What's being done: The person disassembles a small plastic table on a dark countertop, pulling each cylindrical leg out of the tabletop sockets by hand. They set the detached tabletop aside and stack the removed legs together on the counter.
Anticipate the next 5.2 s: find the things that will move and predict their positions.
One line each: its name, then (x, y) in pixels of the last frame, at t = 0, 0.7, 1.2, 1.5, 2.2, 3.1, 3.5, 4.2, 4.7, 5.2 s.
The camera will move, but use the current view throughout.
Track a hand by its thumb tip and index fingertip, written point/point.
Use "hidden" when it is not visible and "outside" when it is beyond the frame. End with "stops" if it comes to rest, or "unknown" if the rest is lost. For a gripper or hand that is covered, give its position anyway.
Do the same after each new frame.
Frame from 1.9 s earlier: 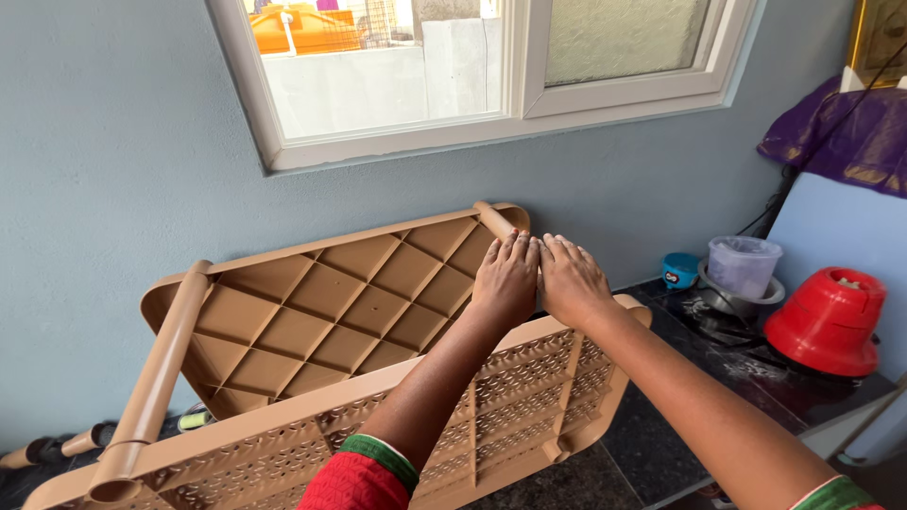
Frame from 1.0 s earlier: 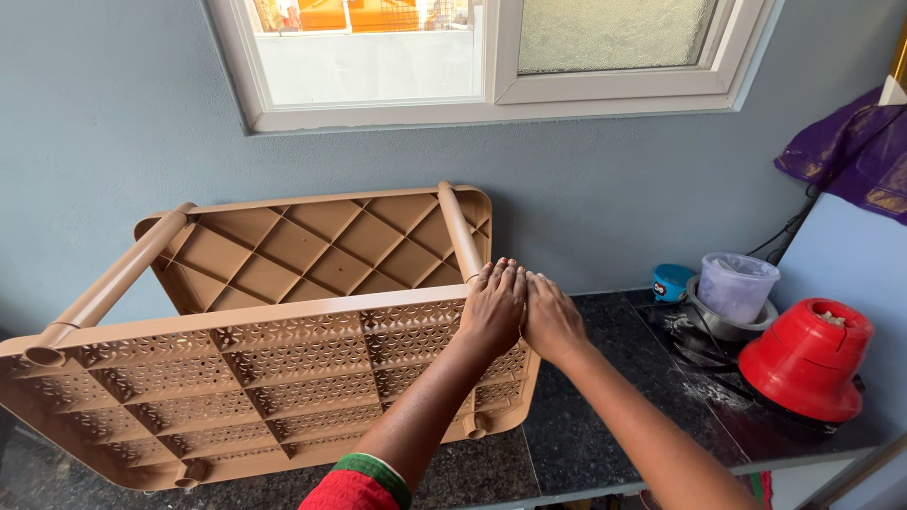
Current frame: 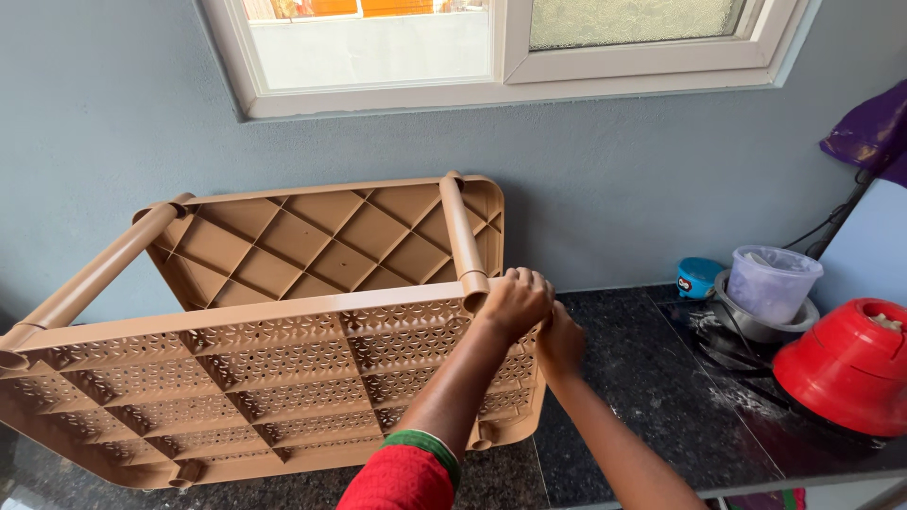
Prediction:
solid tan plastic tabletop: (329, 255) (333, 213) hidden hidden hidden hidden hidden (225, 262) (224, 275) (270, 261)
perforated tan shelf with four legs: (291, 390) (288, 357) (280, 334) (337, 306) (319, 291) (248, 346) (207, 367) (112, 402) (115, 387) (185, 376)
left hand: (540, 298)/(535, 283) (504, 148)/(502, 126) (410, 18)/(416, 6) outside outside outside (446, 35)/(422, 13) (342, 57)/(263, 59) (316, 30)/(278, 26) outside
right hand: (546, 303)/(543, 307) (553, 256)/(558, 261) (559, 185)/(567, 162) (558, 63)/(552, 49) outside (487, 29)/outside (475, 26)/(473, 11) (317, 73)/(308, 44) (338, 242)/(376, 190) (405, 174)/(419, 197)

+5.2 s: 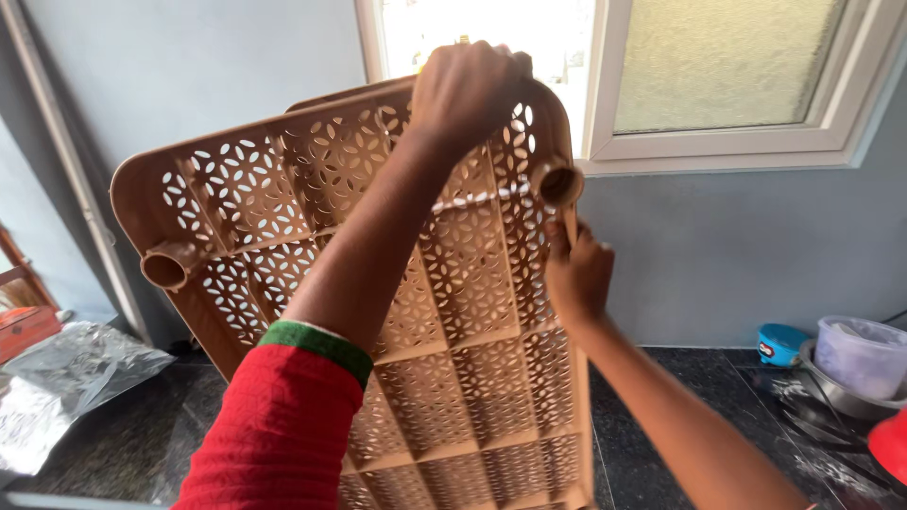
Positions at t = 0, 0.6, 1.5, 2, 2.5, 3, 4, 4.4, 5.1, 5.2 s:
solid tan plastic tabletop: (432, 276) (469, 275) (520, 273) (517, 307) (517, 307) (517, 307) (517, 307) (517, 307) (515, 322) (514, 324)
perforated tan shelf with four legs: (404, 333) (509, 335) (511, 365) (537, 403) (535, 421) (525, 418) stops
left hand: (508, 59)/(499, 81) (426, 58)/(433, 58) (310, 220)/(314, 214) (415, 326)/(435, 281) (444, 382)/(438, 341) (516, 379)/(498, 329) (666, 392)/(664, 339) (686, 411)/(686, 348) (632, 286)/(640, 259) (636, 291)/(642, 263)
right hand: (549, 218)/(551, 238) (561, 164)/(570, 163) (467, 249)/(465, 252) (435, 318)/(436, 320) (446, 359)/(447, 345) (533, 343)/(551, 318) (692, 343)/(718, 316) (669, 337)/(682, 299) (652, 309)/(672, 289) (648, 309)/(669, 289)

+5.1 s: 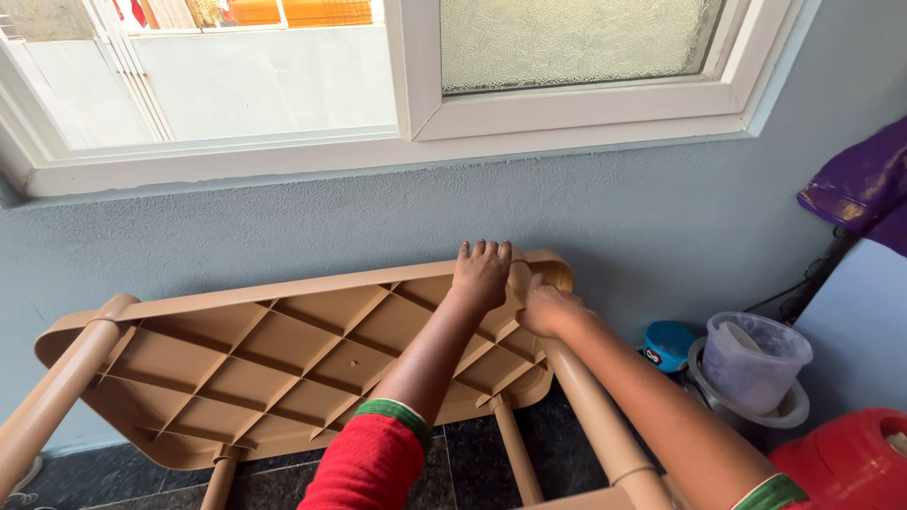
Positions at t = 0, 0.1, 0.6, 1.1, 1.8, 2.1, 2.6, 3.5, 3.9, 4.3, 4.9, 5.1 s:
solid tan plastic tabletop: (340, 360) (340, 361) (345, 359) (349, 353) (328, 354) (328, 354) (328, 354) (328, 354) (328, 354) (328, 354) (299, 354) (303, 357)
left hand: (495, 281)/(503, 240) (501, 283)/(507, 242) (502, 273)/(512, 243) (495, 264)/(510, 232) (458, 287)/(462, 243) (458, 305)/(460, 251) (407, 317)/(400, 255) (248, 320)/(238, 250) (144, 288)/(161, 245) (112, 319)/(143, 275) (171, 334)/(197, 294) (180, 315)/(197, 298)
right hand: (519, 315)/(544, 279) (516, 314)/(541, 278) (508, 310)/(525, 294) (518, 314)/(533, 300) (505, 311)/(525, 283) (486, 308)/(495, 256) (428, 317)/(431, 254) (263, 340)/(285, 271) (216, 350)/(232, 283) (157, 364)/(196, 314) (123, 353)/(162, 349) (127, 362)/(163, 352)

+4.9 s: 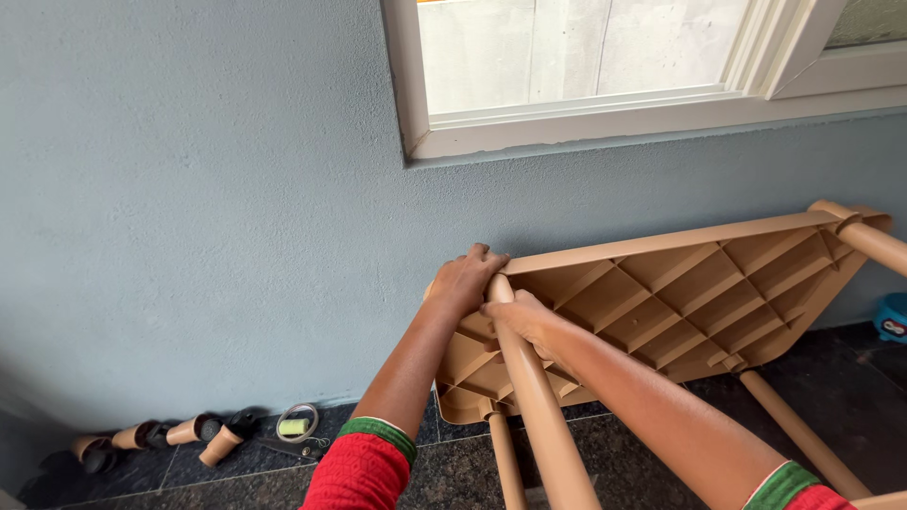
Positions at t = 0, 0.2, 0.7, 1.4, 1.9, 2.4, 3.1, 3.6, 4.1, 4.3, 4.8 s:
solid tan plastic tabletop: (638, 312) (640, 314) (654, 305) (643, 309) (642, 312) (645, 310) (639, 317) (648, 318) (646, 323) (623, 327) (519, 324)
left hand: (480, 297)/(507, 257) (489, 277)/(506, 260) (494, 272)/(511, 258) (487, 292)/(497, 248) (490, 295)/(497, 251) (478, 296)/(499, 250) (575, 274)/(572, 257) (596, 264)/(600, 253) (596, 268)/(608, 257) (568, 267)/(578, 259) (447, 265)/(455, 258)
right hand: (482, 310)/(497, 308) (487, 319)/(503, 310) (500, 318)/(517, 307) (497, 364)/(531, 343) (560, 324)/(565, 304) (608, 270)/(597, 239) (624, 256)/(615, 250) (664, 263)/(655, 248) (670, 246)/(662, 249) (638, 251)/(635, 253) (522, 262)/(511, 250)

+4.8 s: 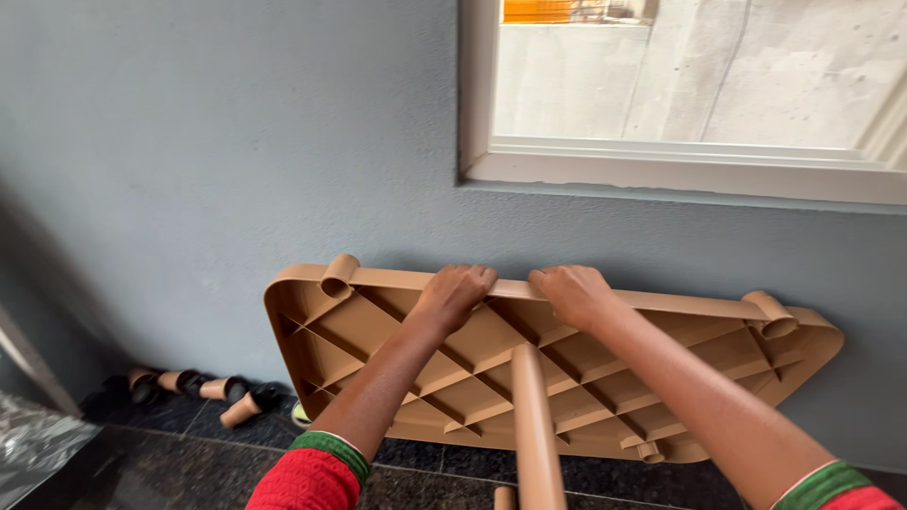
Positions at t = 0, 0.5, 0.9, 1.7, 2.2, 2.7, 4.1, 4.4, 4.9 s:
solid tan plastic tabletop: (536, 368) (422, 362) (325, 355) (227, 347) (209, 344) (206, 341) (194, 354) stops
left hand: (477, 287)/(486, 283) (361, 291)/(374, 281) (273, 281)/(285, 271) (162, 274)/(180, 264) (145, 268)/(154, 261) (165, 279)/(181, 258) (328, 277)/(316, 232) (416, 284)/(407, 237) (505, 319)/(498, 263)
right hand: (557, 303)/(548, 288) (491, 302)/(478, 285) (410, 295)/(400, 285) (287, 283)/(278, 280) (259, 276)/(248, 275) (246, 284)/(247, 268) (355, 273)/(345, 229) (430, 291)/(425, 238) (518, 326)/(519, 267)

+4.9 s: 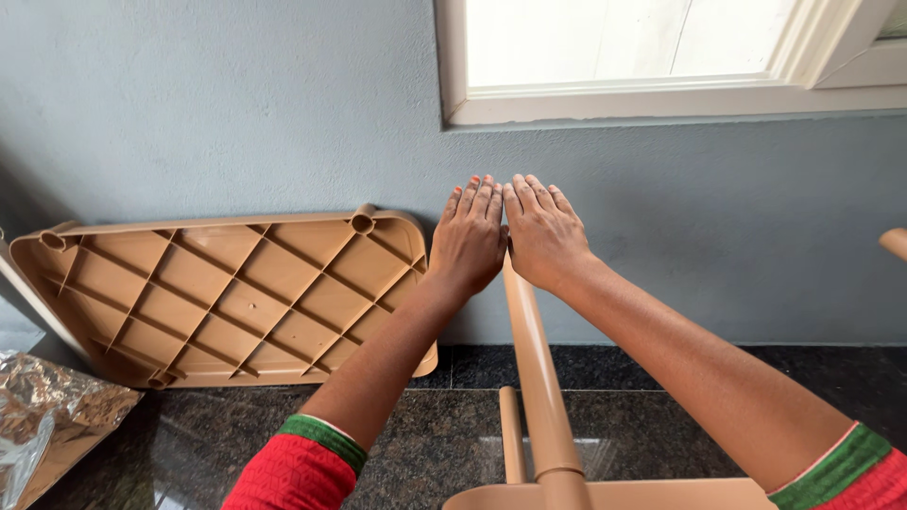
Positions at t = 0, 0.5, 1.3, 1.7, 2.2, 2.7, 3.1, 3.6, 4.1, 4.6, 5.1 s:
perforated tan shelf with four legs: (694, 499) (694, 499) (694, 499) (694, 499) (694, 499) outside outside outside outside outside (737, 482)
left hand: (503, 227)/(494, 185) (549, 257)/(544, 208) (609, 423)/(597, 346) outside/(656, 449) outside/(681, 463) (606, 434)/(618, 402) (612, 416)/(622, 398) (628, 449)/(640, 445) outside outside outside
right hand: (513, 230)/(510, 185) (565, 261)/(561, 209) (622, 427)/(623, 348) outside/(689, 437) outside/(722, 453) (784, 454)/(761, 396) (764, 423)/(750, 416) (798, 469)/(782, 466) outside outside outside

